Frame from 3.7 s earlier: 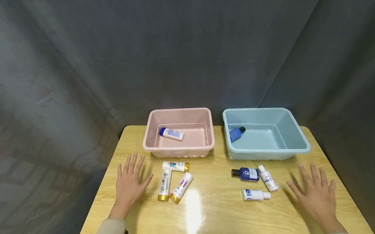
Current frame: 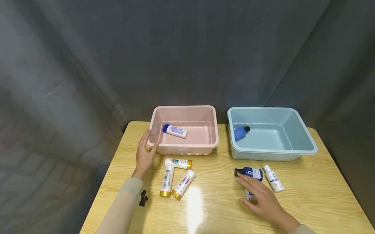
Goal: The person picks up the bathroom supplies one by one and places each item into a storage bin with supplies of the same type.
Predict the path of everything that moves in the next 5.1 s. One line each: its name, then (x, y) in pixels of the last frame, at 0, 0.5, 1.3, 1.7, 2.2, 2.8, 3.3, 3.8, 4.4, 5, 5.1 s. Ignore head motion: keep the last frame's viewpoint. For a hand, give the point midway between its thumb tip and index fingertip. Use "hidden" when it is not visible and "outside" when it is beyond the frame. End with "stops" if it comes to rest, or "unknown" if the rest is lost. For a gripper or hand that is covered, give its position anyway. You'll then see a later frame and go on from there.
right hand: (242, 191) (228, 192) (206, 193) (199, 193) (191, 191) (185, 189) (184, 187) (181, 188) stops

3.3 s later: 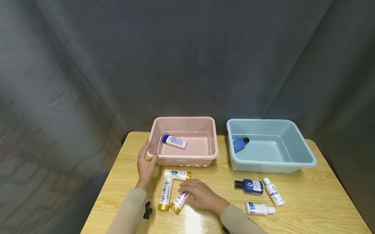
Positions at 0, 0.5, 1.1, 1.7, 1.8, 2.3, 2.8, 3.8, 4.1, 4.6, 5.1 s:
white bottle with gold cap and purple label: (182, 199) (181, 199) (181, 199) (180, 199) (181, 199) (182, 198) (183, 200) (180, 185) (181, 176) (185, 167) (186, 158)
right hand: (183, 199) (180, 199) (179, 202) (180, 202) (180, 202) (180, 201) (182, 204) (179, 188) (181, 178) (185, 170) (187, 159)

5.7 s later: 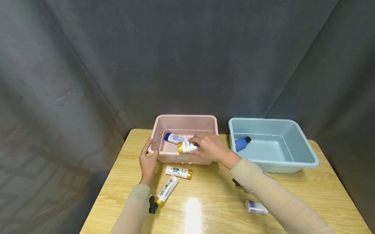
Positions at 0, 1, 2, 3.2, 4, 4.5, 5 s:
right hand: (191, 148) (197, 145) (198, 145) (198, 142) (190, 159) (180, 171) (174, 178)

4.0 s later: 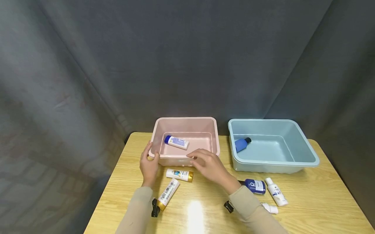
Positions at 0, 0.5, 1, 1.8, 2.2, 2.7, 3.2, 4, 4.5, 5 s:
right hand: (190, 160) (181, 173) (175, 180) (170, 185) (167, 188) (168, 191) (169, 196) (170, 195) (171, 195) (174, 193)

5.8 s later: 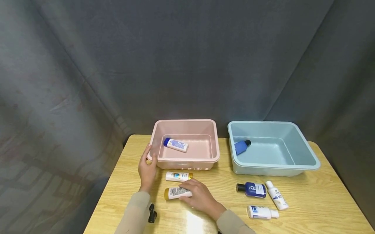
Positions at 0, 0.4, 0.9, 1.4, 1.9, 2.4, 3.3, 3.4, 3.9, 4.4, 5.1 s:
white bottle with gold cap and barcode label: (179, 192) (183, 191) (188, 191) (192, 192) (194, 188) (193, 179) (192, 166) (192, 165) (193, 157) (193, 152) (194, 149)
right hand: (180, 194) (184, 194) (189, 195) (193, 195) (196, 191) (195, 183) (193, 168) (193, 167) (195, 159) (196, 153) (197, 149)

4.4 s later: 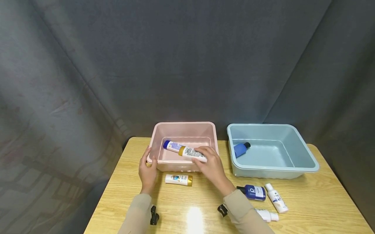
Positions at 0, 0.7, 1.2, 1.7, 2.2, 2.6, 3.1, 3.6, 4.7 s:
right hand: (195, 156) (196, 152) (195, 150) (195, 150) (194, 150) (194, 150) (195, 152) (195, 152) (197, 148)

